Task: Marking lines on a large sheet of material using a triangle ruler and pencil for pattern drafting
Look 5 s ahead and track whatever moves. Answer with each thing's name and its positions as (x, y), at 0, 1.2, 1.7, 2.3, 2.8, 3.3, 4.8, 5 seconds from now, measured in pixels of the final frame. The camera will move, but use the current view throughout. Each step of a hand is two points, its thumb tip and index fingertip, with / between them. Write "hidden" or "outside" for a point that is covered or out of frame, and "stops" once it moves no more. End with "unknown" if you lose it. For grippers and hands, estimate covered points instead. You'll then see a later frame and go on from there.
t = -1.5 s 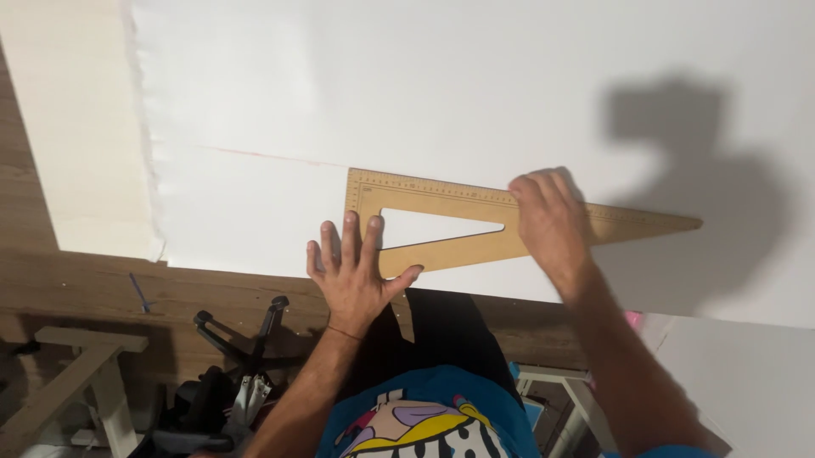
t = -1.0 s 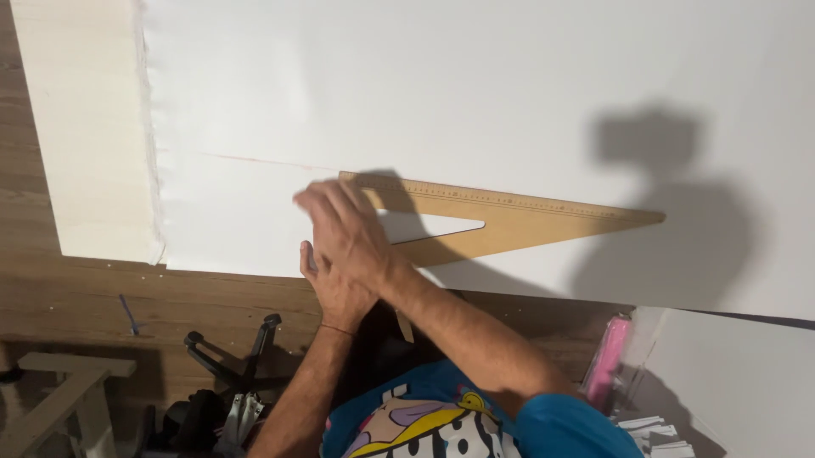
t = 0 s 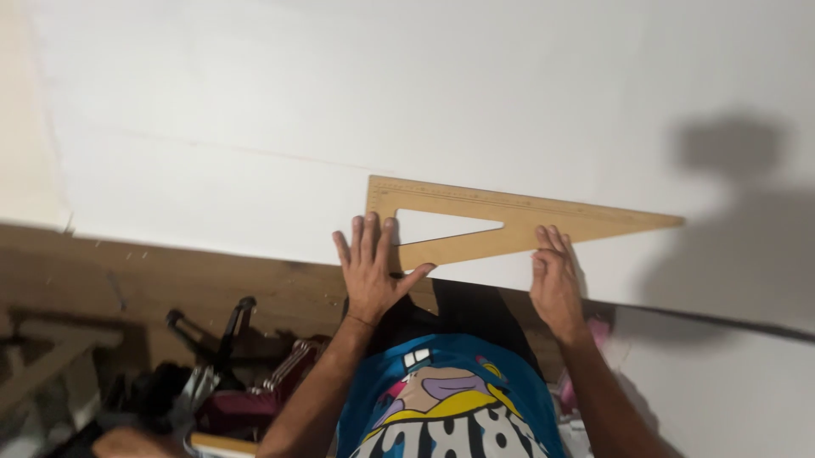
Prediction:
wooden triangle ruler: (479, 212) (488, 204) (488, 205) (489, 206) (486, 205) (490, 204) (637, 227) (633, 229)
left hand: (431, 267)/(390, 218) (437, 259)/(400, 214) (438, 259)/(400, 214) (440, 258)/(402, 213) (436, 257)/(398, 213) (434, 261)/(397, 214) (585, 281)/(559, 235) (582, 283)/(557, 237)
right hand: (533, 256)/(535, 254) (592, 229)/(589, 226) (590, 232)/(589, 229) (605, 192)/(602, 187) (578, 190)/(577, 188) (423, 184)/(415, 174) (673, 275)/(673, 273) (674, 274)/(674, 272)

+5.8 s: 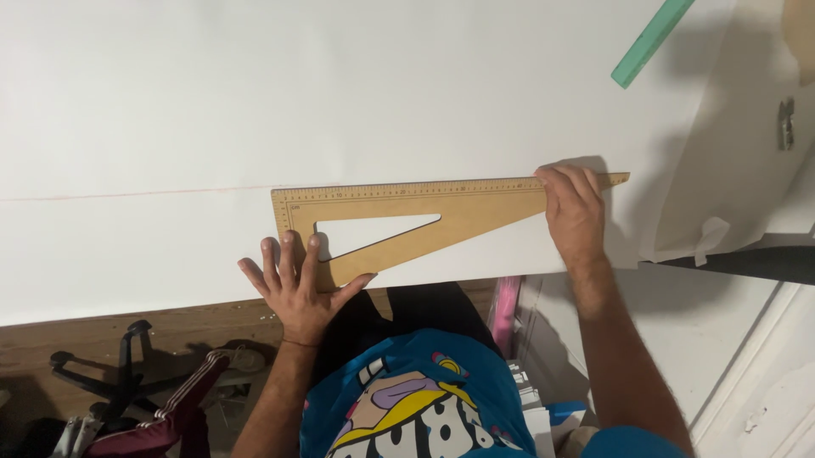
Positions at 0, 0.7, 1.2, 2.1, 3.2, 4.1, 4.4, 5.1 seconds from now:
wooden triangle ruler: (414, 207) (406, 206) (405, 208) (424, 205) (501, 198) (537, 206) (536, 203) (540, 200)
left hand: (367, 275)/(318, 237) (365, 276)/(312, 236) (360, 278)/(312, 236) (368, 288)/(319, 240) (445, 279)/(408, 239) (485, 275)/(445, 233) (483, 269)/(445, 228) (487, 264)/(450, 222)
right hand: (543, 176)/(538, 171) (512, 178)/(506, 177) (332, 196)/(314, 188) (480, 230)/(481, 205) (551, 222)/(544, 216) (593, 240)/(590, 236) (593, 236)/(591, 232) (596, 241)/(593, 238)

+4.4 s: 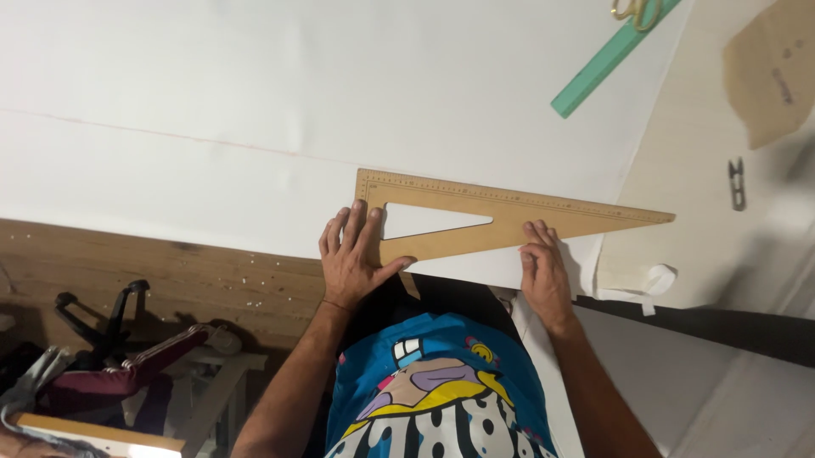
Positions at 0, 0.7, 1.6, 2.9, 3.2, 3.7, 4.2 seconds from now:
wooden triangle ruler: (469, 209) (474, 207) (468, 206) (471, 206) (468, 205) (466, 206) (445, 215)
left hand: (411, 260)/(378, 212) (415, 256)/(384, 208) (411, 256)/(380, 207) (413, 257)/(381, 208) (411, 256)/(378, 206) (405, 257)/(373, 212) (390, 272)/(356, 222)
right hand: (520, 251)/(520, 247) (524, 258)/(523, 255) (550, 242)/(549, 241) (593, 204)/(586, 200) (519, 196)/(510, 189) (368, 177)/(363, 170) (454, 240)/(453, 235)

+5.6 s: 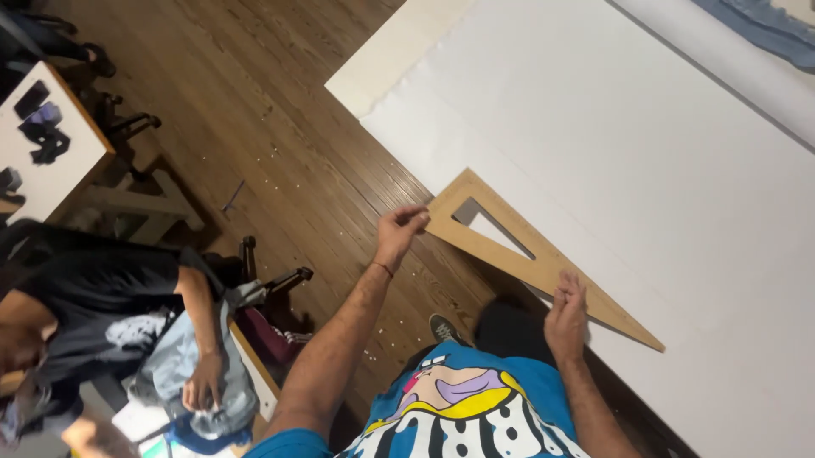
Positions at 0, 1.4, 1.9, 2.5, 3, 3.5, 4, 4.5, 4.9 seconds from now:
wooden triangle ruler: (522, 242) (432, 151) (431, 153) (435, 152) (433, 150) (430, 138) (425, 129) stops
small piece of marking chalk: hidden hidden hidden hidden hidden (462, 144) (445, 133) hidden hidden
left hand: (429, 217)/(423, 208) (391, 143)/(394, 108) (391, 150)/(393, 112) stops
right hand: (558, 294)/(561, 292) (457, 199)/(458, 200) (456, 200)/(456, 201) (457, 199)/(457, 199) (454, 193)/(453, 194) (452, 137)/(455, 137) (443, 120)/(442, 119) (433, 116)/(433, 118) (434, 121)/(436, 125)

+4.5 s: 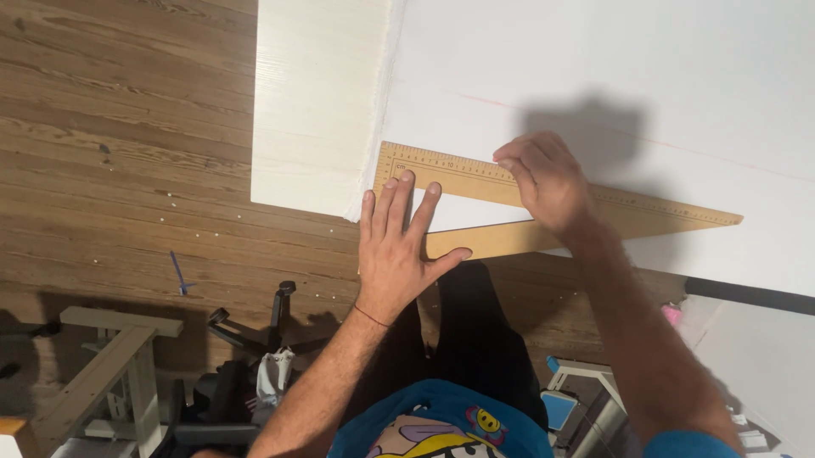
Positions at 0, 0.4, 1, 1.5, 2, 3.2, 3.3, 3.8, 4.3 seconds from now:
wooden triangle ruler: (507, 193) (503, 194) (503, 194) (525, 205) (607, 222) (603, 218) stops
left hand: (471, 251)/(437, 187) (471, 251)/(436, 187) (471, 251)/(435, 187) (482, 261)/(448, 198) (555, 285)/(533, 212) (551, 277)/(535, 206) stops
right hand: (499, 155)/(498, 156) (497, 156)/(499, 154) (497, 158)/(505, 153) (550, 233)/(549, 234) (617, 247)/(619, 247) (593, 189)/(588, 179) stops

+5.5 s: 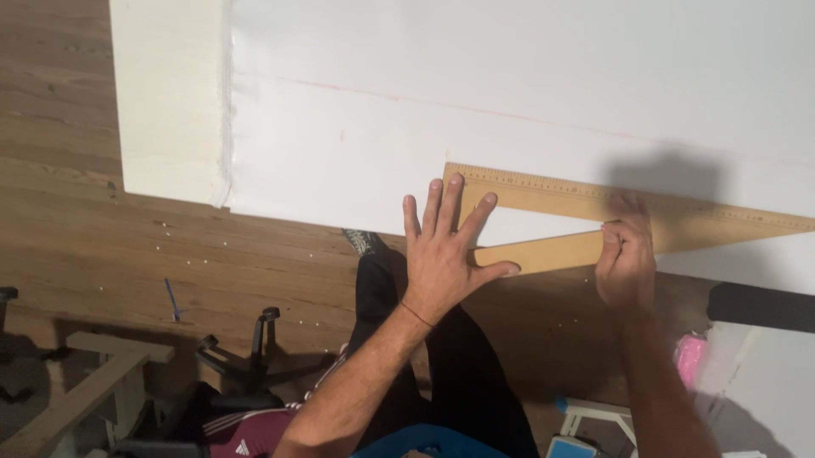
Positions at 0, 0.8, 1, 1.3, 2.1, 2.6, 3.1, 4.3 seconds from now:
wooden triangle ruler: (579, 207) (585, 209) (581, 207) (566, 205) (557, 203) (602, 215) (681, 225) (695, 221)
left hand: (520, 275)/(495, 198) (522, 273)/(498, 199) (522, 272)/(499, 197) (520, 270)/(496, 196) (521, 271)/(496, 195) (544, 285)/(519, 206) (614, 285)/(597, 218) (619, 280)/(604, 216)
right hand: (606, 230)/(609, 229) (616, 220)/(616, 218) (587, 188)/(587, 183) (559, 176)/(556, 172) (559, 171)/(558, 170) (627, 236)/(627, 232) (690, 251)/(690, 249) (704, 216)/(705, 208)

